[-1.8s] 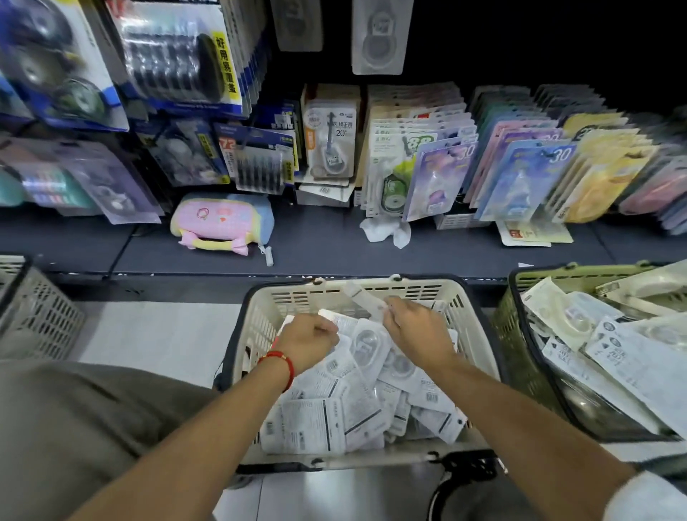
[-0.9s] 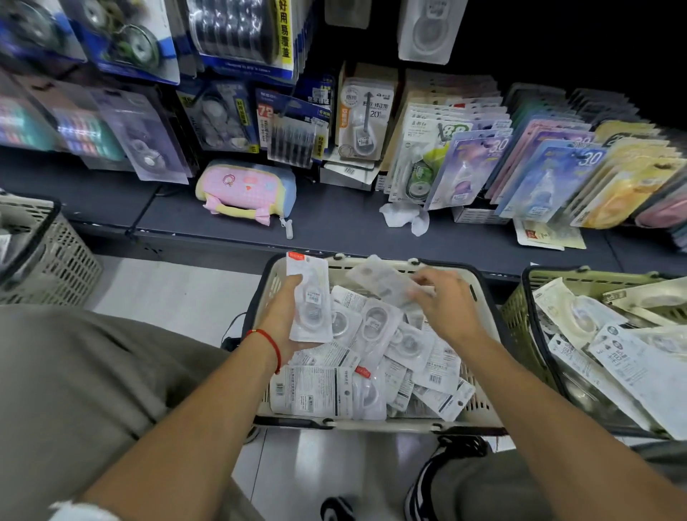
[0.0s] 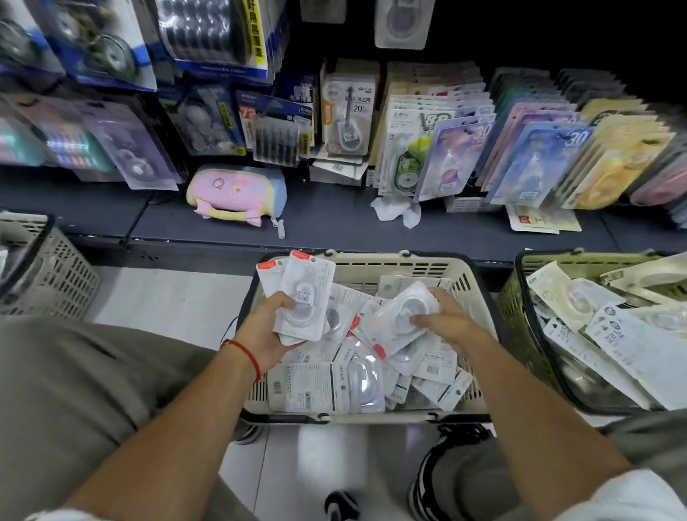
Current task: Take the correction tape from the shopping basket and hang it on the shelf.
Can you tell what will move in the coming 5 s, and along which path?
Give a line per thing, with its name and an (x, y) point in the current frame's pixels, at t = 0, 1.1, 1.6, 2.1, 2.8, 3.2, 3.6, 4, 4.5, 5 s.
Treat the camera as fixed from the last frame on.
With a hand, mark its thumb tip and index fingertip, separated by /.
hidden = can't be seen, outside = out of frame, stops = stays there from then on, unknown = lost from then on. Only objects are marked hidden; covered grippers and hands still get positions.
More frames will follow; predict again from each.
white correction tape pack: (275, 292) (276, 288) (299, 185) (318, 29) (269, 10) (267, 16) (271, 18) (268, 22) (273, 21) (303, 47)
white correction tape pack: (305, 297) (299, 282) (328, 197) (351, 54) (306, 42) (306, 47) (310, 51) (328, 56) (334, 57) (384, 50)
white correction tape pack: (399, 320) (321, 289) (348, 191) (369, 4) outside outside outside outside outside outside
white correction tape pack: hidden (385, 326) (391, 195) (416, 38) (424, 2) outside outside hidden hidden hidden
left hand: (301, 307)/(304, 289) (327, 302)/(315, 278) (357, 222)/(328, 177) (384, 89)/(350, 17) (343, 85)/outside (346, 85)/(289, 4) (358, 81)/(308, 10) (335, 78)/(293, 13) (340, 78)/(302, 19) (338, 73)/(315, 30)
right hand: (408, 321)/(417, 294) (387, 350)/(406, 313) (385, 201)/(396, 193) (404, 38)/(426, 45) outside (421, 40)/(436, 42) (358, 70)/(363, 65) (434, 16)/(443, 13) (415, 67)/(432, 70) (384, 58)/(387, 42)

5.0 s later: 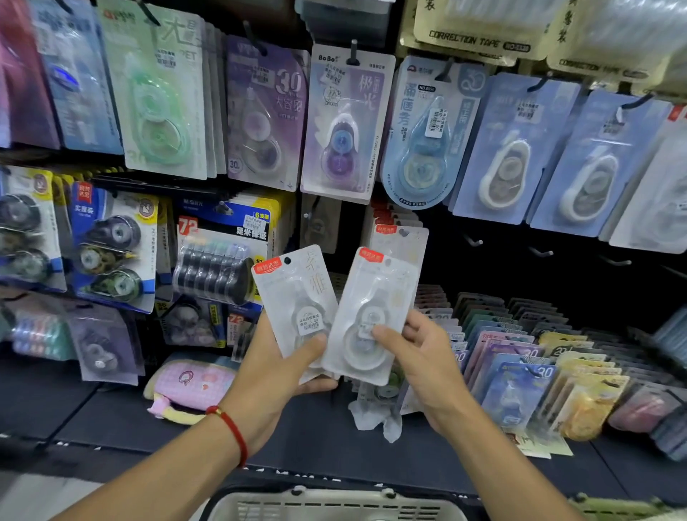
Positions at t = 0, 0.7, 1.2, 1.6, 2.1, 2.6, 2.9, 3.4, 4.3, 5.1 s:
white correction tape pack: (299, 312) (306, 312) (331, 314) (389, 287) (396, 282) (391, 249) (390, 246) (386, 231) stops
white correction tape pack: (370, 316) (408, 284) (398, 271) hidden hidden hidden hidden hidden hidden hidden
left hand: (329, 335)/(312, 297) (321, 337)/(312, 299) (333, 349)/(323, 319) (360, 358)/(350, 286) (386, 360)/(372, 293) (327, 361)/(342, 321) (316, 389)/(333, 355) outside outside outside
right hand: (371, 326)/(373, 308) (421, 280)/(410, 279) (409, 305)/(422, 296) (400, 310)/(401, 298) (418, 289)/(415, 272) (377, 307)/(376, 269) (386, 307)/(374, 271) outside outside outside

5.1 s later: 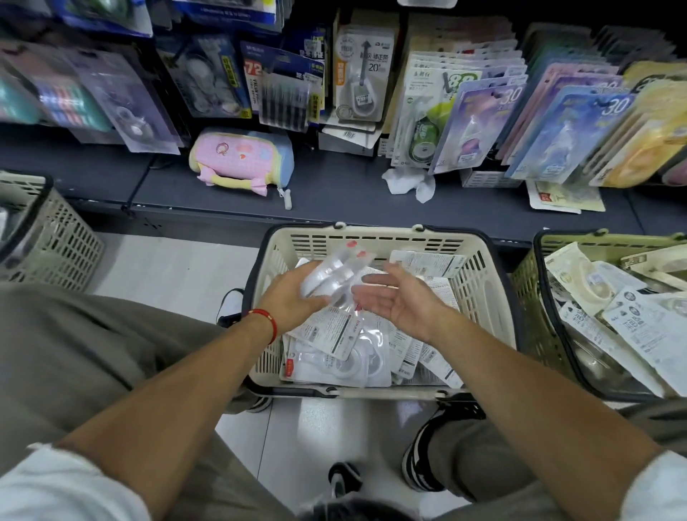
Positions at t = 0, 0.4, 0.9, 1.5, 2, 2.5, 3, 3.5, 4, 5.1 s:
white correction tape pack: (325, 271) (283, 256) (309, 261) (258, 251) (255, 192) outside outside outside outside outside
white correction tape pack: (346, 277) (307, 271) (328, 276) (283, 257) (293, 210) outside outside outside outside outside
white correction tape pack: hidden (334, 299) (358, 294) (309, 260) (329, 226) (386, 13) (357, 2) outside (369, 0) outside
white correction tape pack: (327, 365) (327, 365) (327, 365) (323, 360) (412, 218) outside outside outside outside hidden
left hand: (332, 297)/(334, 266) (294, 280)/(291, 257) (319, 280)/(326, 263) (299, 258)/(293, 244) (316, 222)/(298, 202) (415, 15)/outside outside outside outside outside
right hand: (371, 269)/(361, 280) (358, 336)/(339, 319) (364, 245)/(365, 246) (339, 363)/(336, 332) (412, 229)/(408, 228) outside/(441, 5) outside outside (370, 28)/(387, 3) outside

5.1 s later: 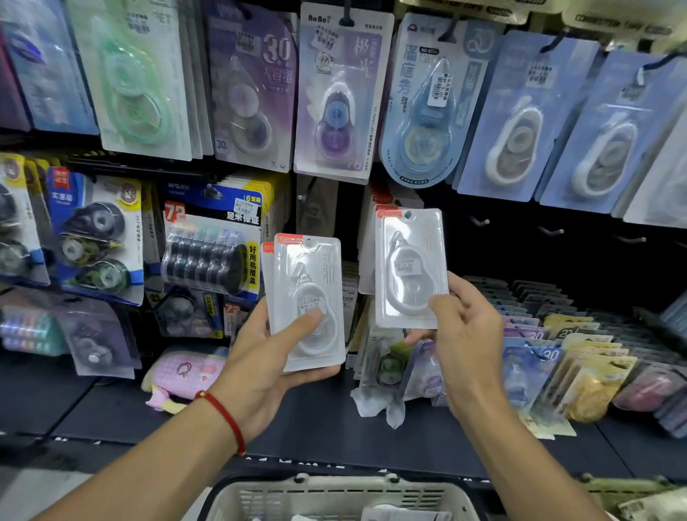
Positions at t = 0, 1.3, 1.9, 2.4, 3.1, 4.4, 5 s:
white correction tape pack: (268, 288) (317, 316) (342, 313) (408, 272) (396, 254) (399, 322) (399, 322)
white correction tape pack: (308, 302) (406, 269) (400, 254) hidden hidden hidden hidden
left hand: (322, 318)/(311, 289) (324, 324)/(325, 298) (340, 330)/(333, 306) (373, 361)/(367, 289) (328, 359)/(354, 315) outside outside
right hand: (431, 299)/(427, 268) (419, 286)/(418, 274) (367, 333)/(359, 330) (420, 284)/(408, 279) (377, 313)/(375, 267) outside outside

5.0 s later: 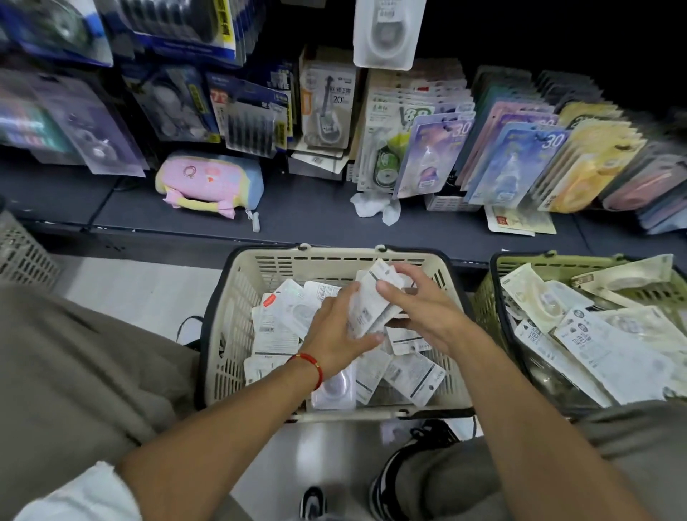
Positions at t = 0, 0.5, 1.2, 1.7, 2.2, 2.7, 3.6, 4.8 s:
white correction tape pack: (367, 304) (320, 291) (241, 292) (270, 292) (194, 269) (306, 172) outside outside
white correction tape pack: (386, 290) (344, 283) (269, 305) (287, 301) (215, 278) (328, 196) (319, 21) (317, 20)
white correction tape pack: (335, 387) (335, 387) (350, 358) (309, 296) (242, 279) (363, 181) outside outside
white correction tape pack: hidden hidden hidden hidden (306, 309) (422, 175) (491, 7) outside
left hand: (385, 334)/(362, 281) (313, 273)/(330, 282) (270, 312)/(261, 280) (303, 298)/(298, 287) (234, 282)/(233, 270) (356, 200)/(344, 186) (347, 49)/outside (362, 75)/(338, 14)
right hand: (371, 283)/(381, 268) (354, 301)/(353, 282) (348, 356)/(372, 341) (314, 288)/(325, 281) (306, 340)/(324, 304) (419, 181)/(411, 170) (496, 1)/outside (492, 5)/outside

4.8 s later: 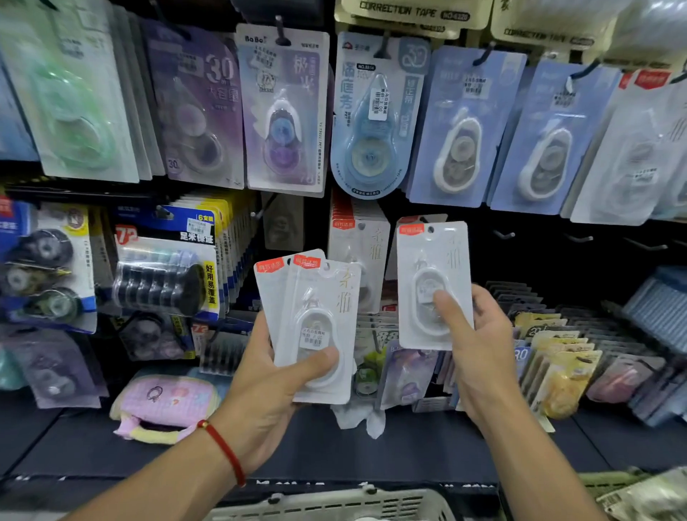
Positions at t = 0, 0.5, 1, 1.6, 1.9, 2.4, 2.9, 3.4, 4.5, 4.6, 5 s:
white correction tape pack: (270, 301) (275, 303) (264, 304) (268, 304) (293, 320) (290, 325) (307, 319) (397, 328) (417, 253) (414, 264) (414, 264)
white correction tape pack: (292, 317) (318, 329) (311, 329) (323, 322) (401, 296) (434, 284) (411, 240) (411, 240) hidden hidden hidden
white correction tape pack: (320, 330) (445, 285) (409, 250) (372, 227) (372, 227) (372, 227) hidden hidden hidden hidden hidden
white correction tape pack: (435, 285) (406, 248) hidden hidden hidden hidden hidden hidden hidden hidden hidden
left hand: (335, 360)/(311, 304) (336, 361)/(314, 305) (333, 362)/(305, 307) (338, 351)/(313, 304) (325, 340)/(311, 305) (308, 333)/(303, 306) (315, 350)/(308, 316) (394, 359)/(375, 323) (357, 372)/(374, 334) (325, 391)/(348, 369) outside
right hand: (439, 293)/(441, 283) (453, 284)/(454, 283) (422, 259)/(426, 267) (342, 342)/(342, 333) (415, 311)/(414, 303) (451, 295)/(456, 291) (418, 284)/(428, 290) (398, 349)/(400, 335) (425, 265)/(432, 256) (417, 285)/(429, 273) (432, 476)/(427, 450)

